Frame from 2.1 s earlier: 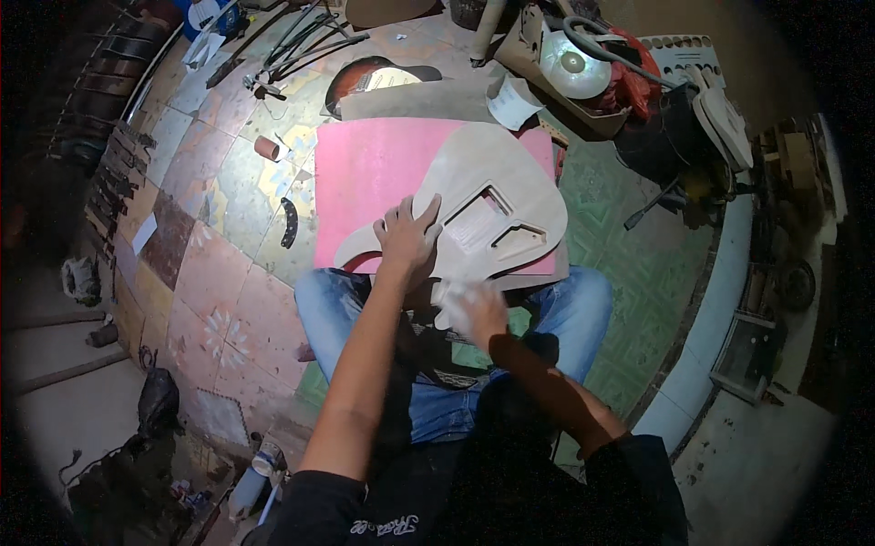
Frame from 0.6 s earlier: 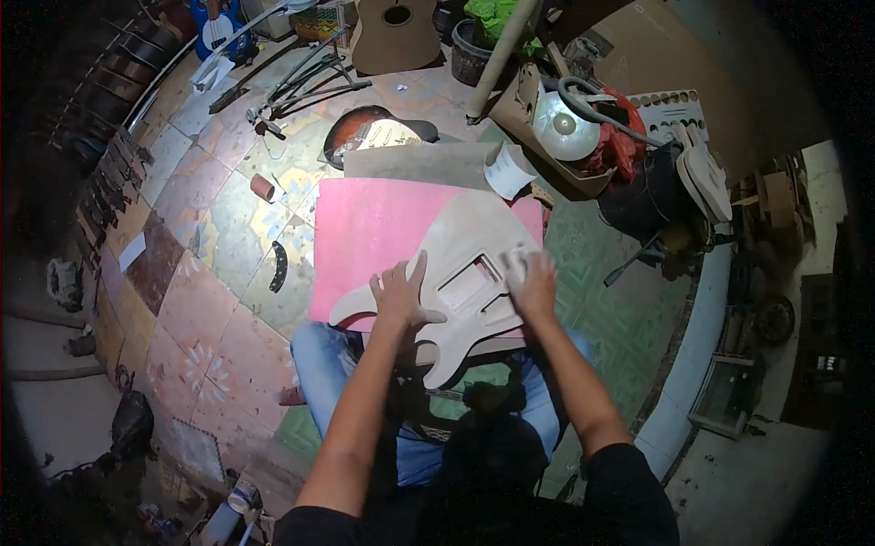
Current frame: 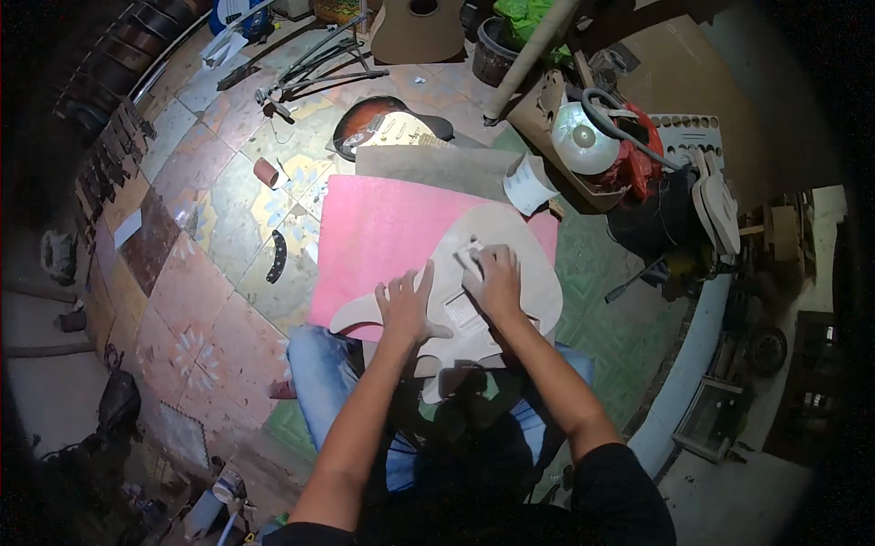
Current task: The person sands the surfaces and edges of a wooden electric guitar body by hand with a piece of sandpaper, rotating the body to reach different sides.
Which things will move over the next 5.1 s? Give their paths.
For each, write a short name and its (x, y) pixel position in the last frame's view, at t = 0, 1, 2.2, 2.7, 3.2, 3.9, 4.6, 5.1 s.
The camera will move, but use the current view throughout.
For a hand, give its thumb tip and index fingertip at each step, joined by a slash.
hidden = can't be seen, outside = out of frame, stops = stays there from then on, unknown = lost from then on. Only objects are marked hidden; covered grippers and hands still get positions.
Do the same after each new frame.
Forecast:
folded piece of sandpaper: (473, 259) (479, 256) (422, 339) (416, 317) (443, 338) (425, 341) (505, 381) (525, 349)
left hand: (447, 337)/(429, 262) (415, 338)/(392, 269) (371, 312)/(363, 294) (370, 310)/(364, 292) (371, 310)/(367, 291) (377, 311)/(366, 290) (411, 325)/(367, 278) (402, 326)/(363, 277)
right hand: (478, 266)/(489, 248) (462, 272)/(474, 251) (422, 352)/(415, 331) (417, 336)/(411, 316) (441, 354)/(436, 333) (431, 348)/(431, 333) (519, 364)/(505, 361) (537, 340)/(531, 330)

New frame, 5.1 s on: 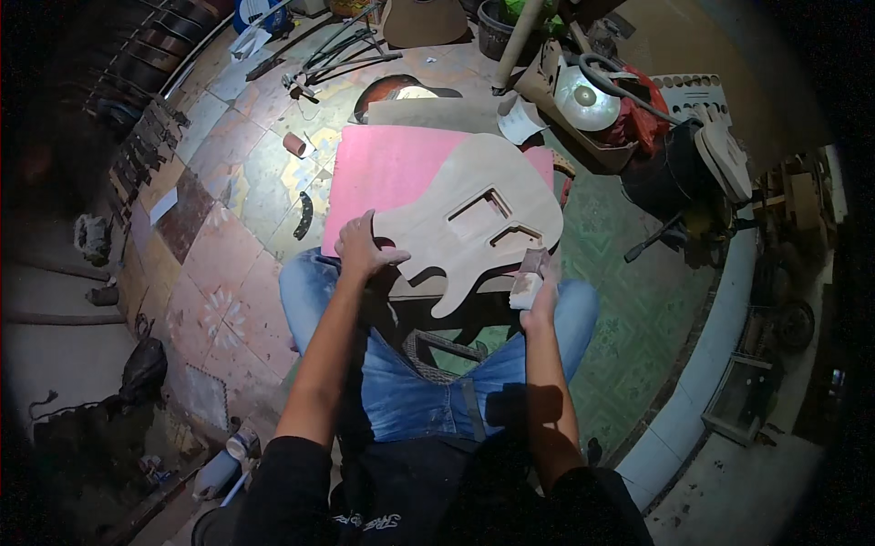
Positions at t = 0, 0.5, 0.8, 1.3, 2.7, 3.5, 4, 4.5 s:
left hand: (405, 253)/(369, 211) (398, 238)/(367, 213) (435, 269)/(421, 231) (363, 238)/(350, 219) (341, 242)/(351, 250) (334, 242)/(351, 248) (331, 242)/(347, 247) (339, 232)/(353, 239)

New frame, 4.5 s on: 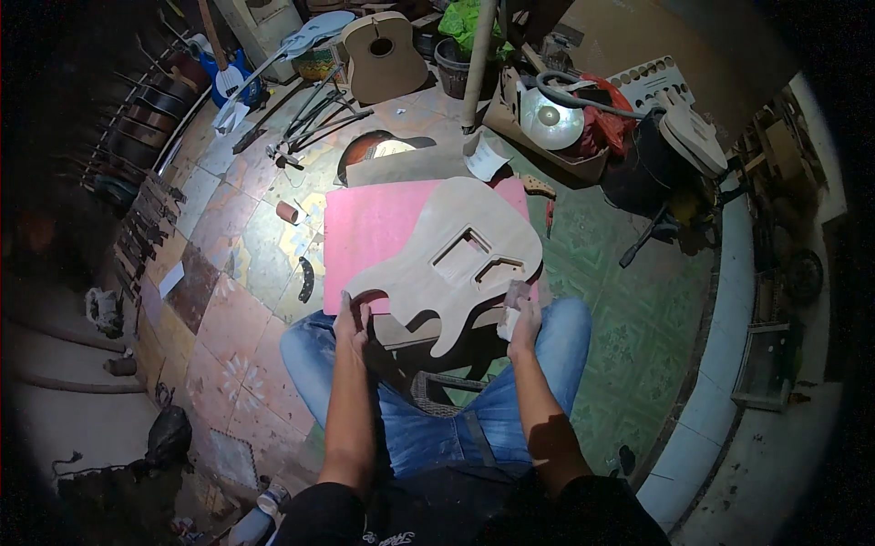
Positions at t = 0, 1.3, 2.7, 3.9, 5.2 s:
unfinished wooden electric guitar body: (451, 257) (465, 291) (475, 304) (463, 282) (475, 223)
folded piece of sandpaper: (513, 310) hidden (467, 342) (477, 270) (540, 191)
left hand: (344, 290)/(358, 295) (388, 379)/(358, 338) (452, 378)/(420, 335) (428, 350)/(384, 305) (493, 256)/(460, 220)
right hand: (527, 298)/(526, 295) (541, 262)/(521, 251) (483, 354)/(492, 320) (482, 293)/(497, 266) (535, 203)/(550, 184)

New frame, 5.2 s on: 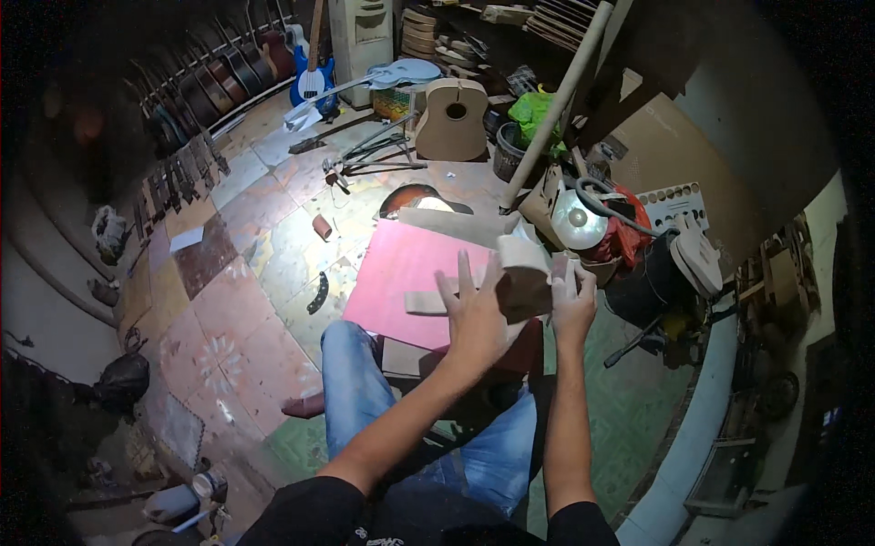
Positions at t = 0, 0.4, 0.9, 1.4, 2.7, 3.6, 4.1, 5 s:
unfinished wooden electric guitar body: (509, 284) (520, 285) (517, 289) (506, 288) (514, 291) (525, 292) (527, 293) (513, 289)
folded piece of sandpaper: (563, 273) (576, 277) (578, 281) (573, 278) (582, 287) (592, 294) (591, 296) (562, 308)
left hand: (518, 312)/(501, 277) (537, 336)/(516, 282) (518, 339)/(486, 286) (463, 343)/(439, 297) (469, 346)/(452, 295) (498, 359)/(478, 303) (491, 353)/(478, 303) (426, 284)/(429, 282)
right hand: (557, 282)/(572, 269) (569, 281)/(585, 271) (569, 286)/(585, 274) (566, 285)/(583, 276) (575, 291)/(591, 283) (580, 295)/(597, 288) (580, 297)/(597, 292) (569, 300)/(577, 292)

